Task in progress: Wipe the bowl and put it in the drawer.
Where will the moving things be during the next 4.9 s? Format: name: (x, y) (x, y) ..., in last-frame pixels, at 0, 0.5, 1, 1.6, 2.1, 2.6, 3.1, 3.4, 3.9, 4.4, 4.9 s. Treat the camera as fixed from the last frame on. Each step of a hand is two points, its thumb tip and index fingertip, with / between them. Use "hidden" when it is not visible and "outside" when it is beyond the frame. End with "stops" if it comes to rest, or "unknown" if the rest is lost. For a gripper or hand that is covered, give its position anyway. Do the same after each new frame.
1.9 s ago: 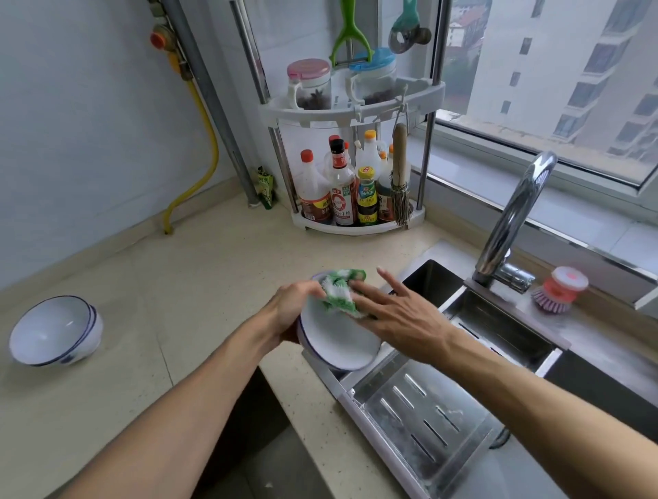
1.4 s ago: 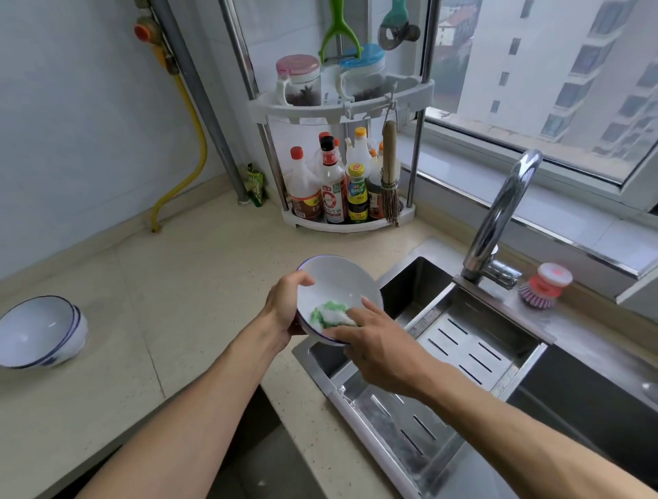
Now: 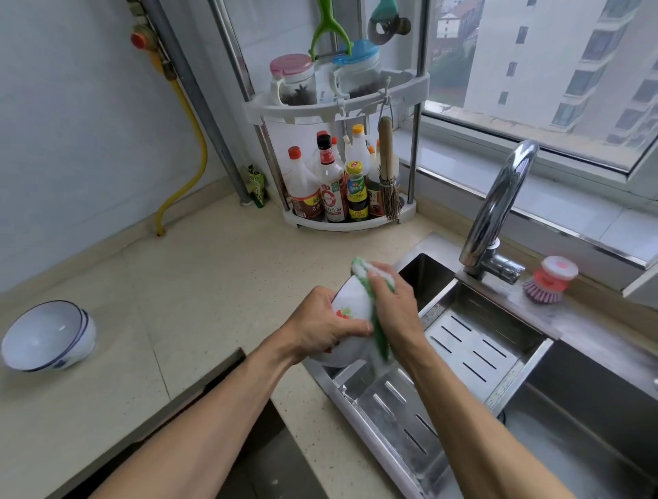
white bowl with red pattern: (347, 319) (351, 324) (354, 308) (349, 310) (361, 295) (338, 310) (344, 310) (352, 306) (334, 310) (343, 310) (366, 303)
green and white striped cloth: (372, 298) (371, 312) (384, 309) (374, 311) (394, 335) (354, 278) (369, 301) (377, 310) (360, 296) (363, 306) (393, 320)
left hand: (369, 329)/(362, 327) (367, 333)/(360, 334) (372, 317)/(363, 297) (370, 319)/(359, 302) (374, 316)/(367, 290) (365, 309)/(354, 291) (367, 321)/(355, 298) (368, 324)/(360, 297) (361, 315)/(349, 302) (360, 328)/(349, 320) (373, 333)/(357, 318)
right hand: (366, 271)/(358, 271) (360, 275)/(353, 282) (374, 262)/(364, 271) (369, 263)/(358, 273) (374, 275)/(345, 285) (351, 265)/(346, 258) (366, 265)/(353, 266) (368, 265)/(352, 286) (351, 266)/(344, 262) (358, 268)/(345, 274) (374, 267)/(363, 288)

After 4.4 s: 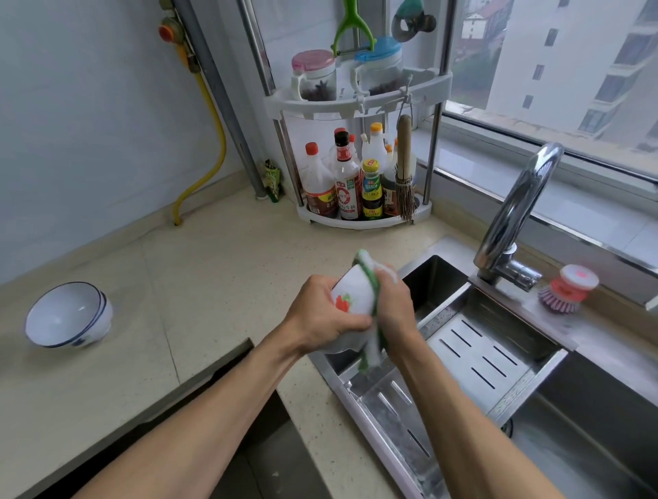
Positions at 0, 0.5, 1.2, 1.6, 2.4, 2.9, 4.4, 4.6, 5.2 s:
white bowl with red pattern: (352, 307) (376, 299) (358, 306) (371, 300) (352, 306) (319, 293) (44, 461) outside outside
green and white striped cloth: (372, 303) (401, 320) (370, 280) (395, 308) (383, 299) (359, 304) (175, 395) (62, 490) outside
left hand: (368, 325)/(358, 316) (381, 331)/(366, 315) (375, 323)/(370, 308) (380, 322)/(378, 294) (374, 307)/(359, 285) (335, 274)/(319, 265) (164, 427)/(156, 404) outside outside
right hand: (369, 265)/(356, 271) (385, 266)/(373, 286) (367, 260)/(359, 262) (382, 260)/(363, 281) (380, 256)/(368, 264) (359, 280)/(355, 270) (146, 353)/(127, 364) (43, 441)/(12, 457) outside

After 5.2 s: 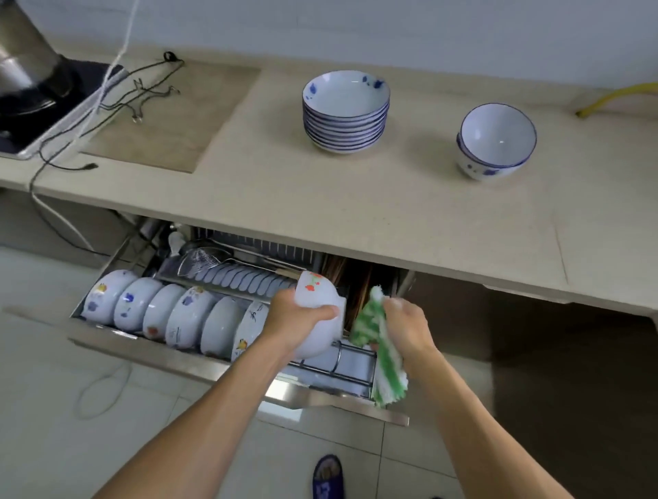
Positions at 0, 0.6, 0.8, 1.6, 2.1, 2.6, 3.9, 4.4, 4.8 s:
white bowl with red pattern: (317, 314) (287, 332) (287, 332) (293, 339) hidden hidden hidden hidden hidden
green and white striped cloth: (379, 346) (348, 342) (343, 343) (411, 339) outside outside hidden outside outside
left hand: (337, 309)/(324, 300) (308, 334)/(294, 327) (306, 336)/(293, 330) (410, 353)/(408, 302) outside outside outside outside outside
right hand: (383, 299)/(376, 319) (349, 305)/(345, 312) (344, 305)/(339, 314) (414, 301)/(410, 313) outside outside outside outside outside

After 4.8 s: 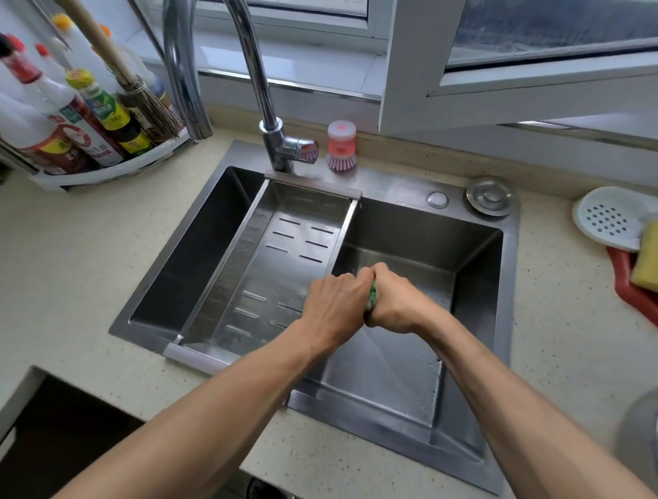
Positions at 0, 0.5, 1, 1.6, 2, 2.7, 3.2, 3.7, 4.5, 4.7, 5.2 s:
green and white striped cloth: (370, 298) (366, 289) (362, 273) (347, 267) (226, 276) outside outside outside outside outside outside
left hand: (358, 295)/(361, 275) (365, 314)/(361, 312) (353, 272)/(352, 271) (339, 283)/(335, 280) (239, 301)/(211, 246) outside outside outside outside outside outside
right hand: (366, 320)/(365, 283) (388, 292)/(384, 290) (380, 280)/(374, 279) (361, 278)/(355, 263) (225, 272)/(220, 262) outside outside outside outside outside outside

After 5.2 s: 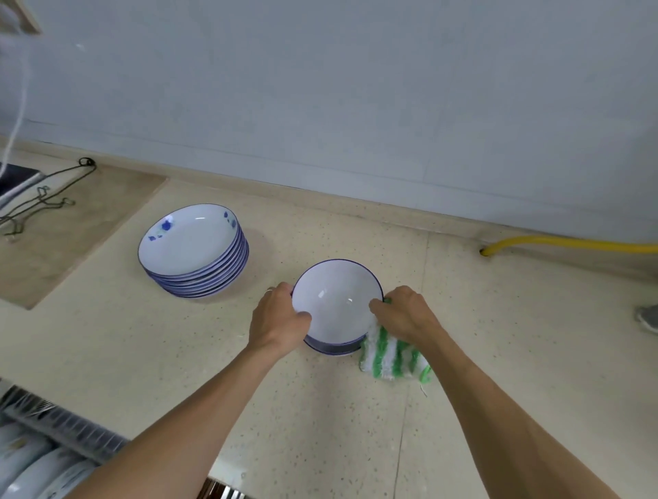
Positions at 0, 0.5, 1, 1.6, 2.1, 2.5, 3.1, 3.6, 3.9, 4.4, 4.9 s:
green and white striped cloth: (392, 354) (437, 487) outside hidden hidden hidden outside hidden outside outside hidden
white bowl with blue flowers: (337, 301) (396, 353) outside outside outside outside outside outside outside outside outside
left hand: (299, 315)/(297, 295) (375, 357)/(354, 334) outside unknown
right hand: (377, 304)/(391, 314) (436, 413)/(433, 432) outside unknown

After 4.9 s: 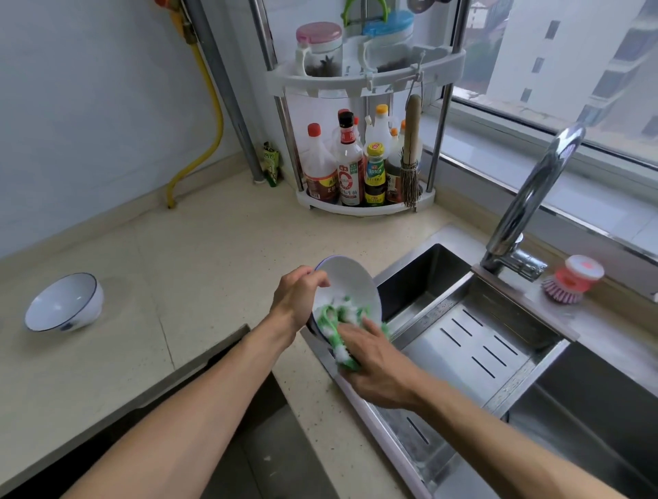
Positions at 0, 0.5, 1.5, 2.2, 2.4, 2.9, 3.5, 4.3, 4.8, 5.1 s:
green and white striped cloth: (343, 327) (332, 311) (343, 332) (326, 326) (344, 328) (344, 343) (325, 336) (361, 307) (386, 290) (364, 276)
white bowl with blue flowers: (343, 298) (336, 286) (338, 307) (337, 291) (331, 316) (330, 311) (336, 316) (337, 292) (347, 305) (344, 300)
left hand: (328, 281)/(322, 289) (325, 285)/(317, 271) (327, 288)/(334, 287) (316, 278)/(314, 257) (321, 290)/(331, 282) (316, 289)/(316, 298) (318, 277)/(334, 292) (326, 268)/(330, 272) (335, 336)/(324, 329) (363, 313)/(356, 313)
right hand: (340, 359)/(319, 323) (342, 342)/(334, 335) (353, 356)/(331, 341) (345, 356)/(319, 350) (365, 345)/(334, 332) (355, 367)/(355, 365) (324, 347)/(325, 352) (372, 332)/(364, 340) (395, 312)/(382, 302) (345, 284)/(339, 275)

